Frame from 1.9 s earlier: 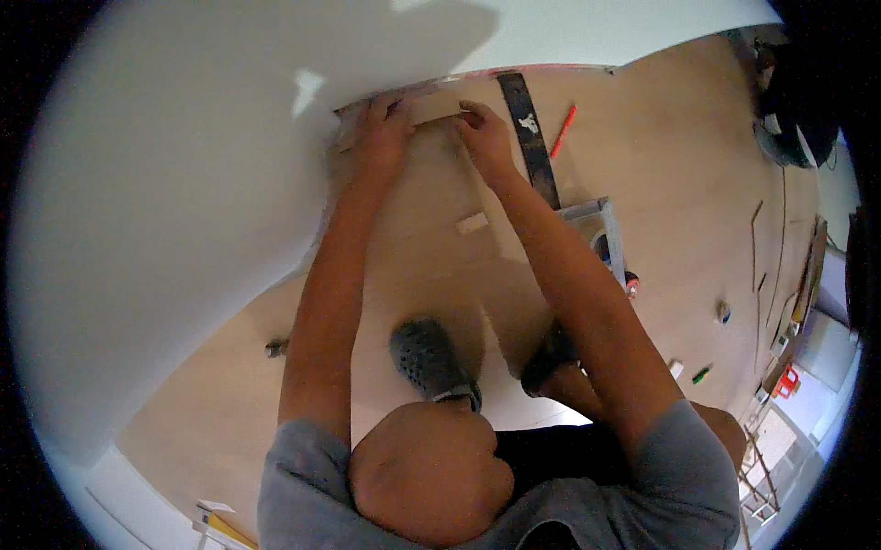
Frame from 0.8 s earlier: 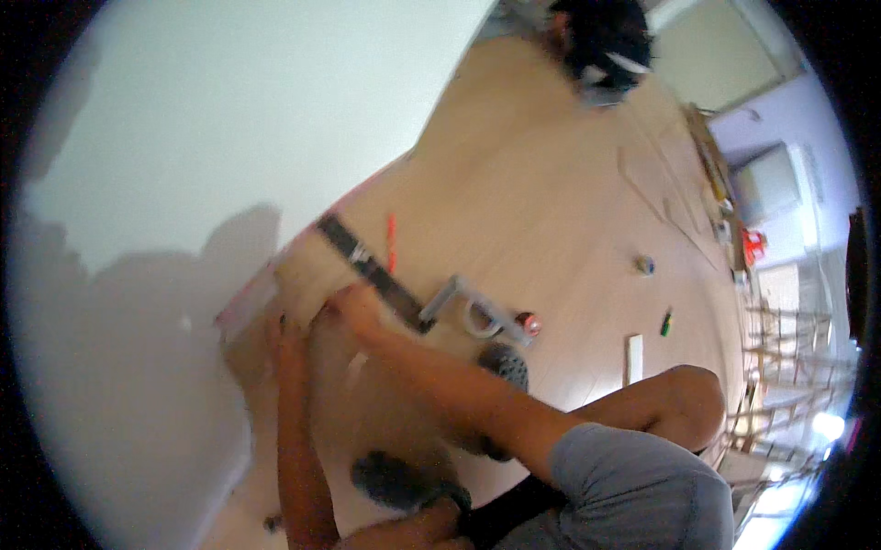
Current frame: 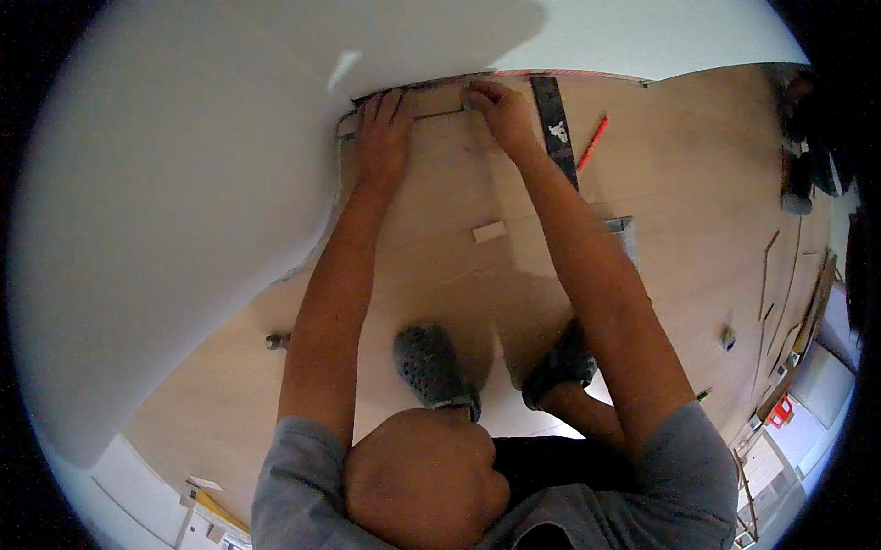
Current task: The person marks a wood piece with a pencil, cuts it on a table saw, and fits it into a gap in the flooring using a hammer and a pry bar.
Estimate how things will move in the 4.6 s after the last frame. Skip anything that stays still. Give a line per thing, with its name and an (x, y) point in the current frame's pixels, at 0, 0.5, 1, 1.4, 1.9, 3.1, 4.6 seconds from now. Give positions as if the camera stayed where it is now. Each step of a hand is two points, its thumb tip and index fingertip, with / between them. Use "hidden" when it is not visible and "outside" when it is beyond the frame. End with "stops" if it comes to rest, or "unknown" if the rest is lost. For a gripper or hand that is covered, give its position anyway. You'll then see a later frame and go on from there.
left hand: (410, 121)/(409, 92) (407, 117)/(407, 94) (408, 114)/(405, 96) (413, 118)/(413, 98) (412, 118)/(415, 94) (403, 120)/(397, 102) (378, 140)/(360, 120)
right hand: (474, 94)/(476, 86) (458, 93)/(463, 88) (458, 93)/(464, 86) (459, 97)/(463, 84) (457, 98)/(456, 85) (423, 126)/(416, 98) (434, 127)/(419, 95)

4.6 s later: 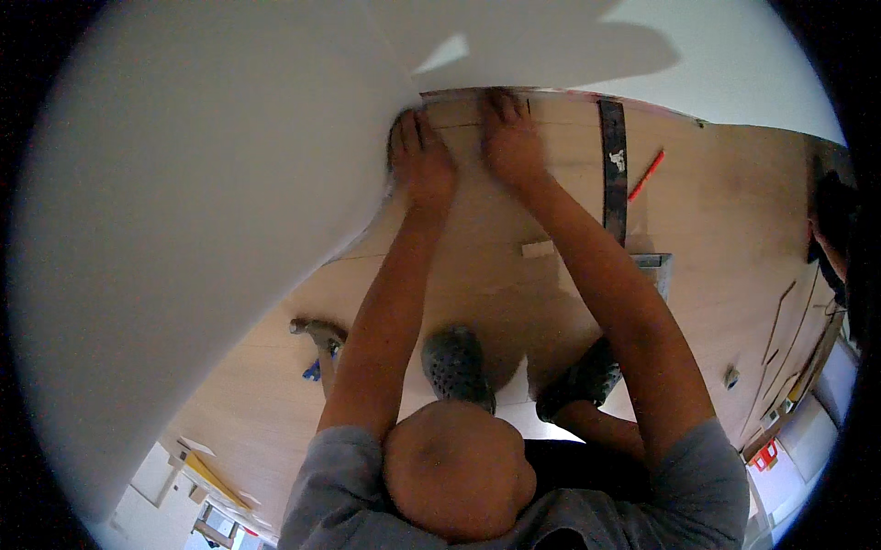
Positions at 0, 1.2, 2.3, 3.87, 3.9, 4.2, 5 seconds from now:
black flat pry bar: (615, 175) (614, 176) (484, 164) (483, 157) (486, 163) stops
claw hammer: (325, 353) (325, 353) (325, 353) (319, 372) (324, 377) (433, 333) (596, 198)
left hand: (436, 135)/(419, 112) (461, 158)/(443, 133) (458, 214)/(455, 194) (343, 372)/(329, 363) (349, 374)/(334, 365) (461, 325)/(445, 302) (467, 165)/(451, 112)
right hand: (494, 131)/(483, 97) (565, 172)/(580, 146) (479, 167)/(493, 132) (488, 185)/(495, 164) (486, 208)/(491, 188) (462, 322)/(477, 304) (589, 191)/(573, 178)

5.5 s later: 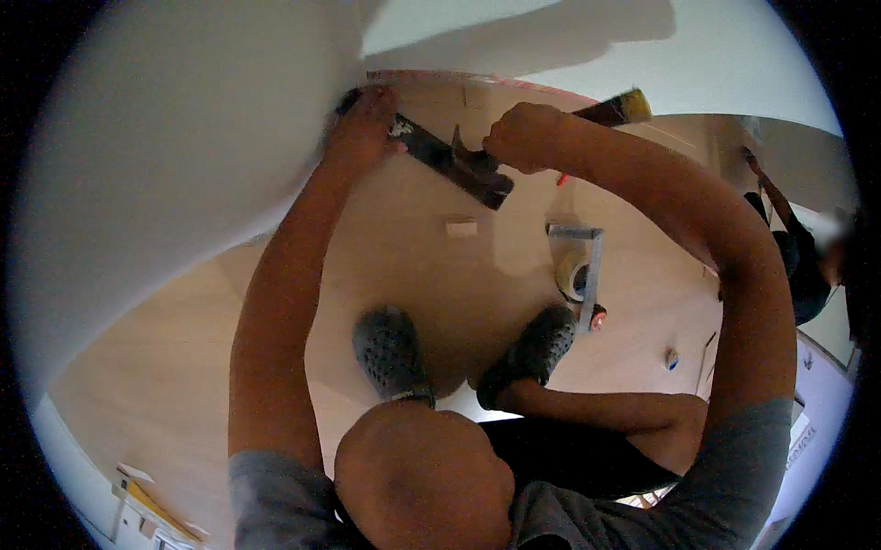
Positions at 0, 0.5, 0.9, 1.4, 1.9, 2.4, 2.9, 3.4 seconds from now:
black flat pry bar: (425, 146) (422, 144) (429, 138) (436, 168) (440, 204) (440, 204) (440, 204) (458, 203)
claw hammer: (530, 140) (514, 146) (535, 154) (541, 246) (511, 288) stops
red pencil: (563, 179) (563, 179) (563, 179) (563, 179) (563, 179) (601, 183) (637, 250) hidden
metal try square: (595, 247) (595, 247) (595, 247) (595, 247) (595, 247) (595, 247) (596, 263) (630, 230)
left hand: (401, 146)/(395, 98) (399, 146)/(394, 99) (397, 142)/(402, 99) (407, 169)/(414, 150) (389, 146)/(373, 113) (395, 141)/(373, 96) (365, 298)/(360, 273) (385, 219)/(377, 190)
right hand: (515, 157)/(505, 146) (514, 158)/(497, 147) (528, 164)/(517, 154) (526, 265)/(529, 239) (505, 302)/(507, 282) (551, 213)/(553, 203) (571, 229)/(569, 205) (617, 229)/(615, 213)

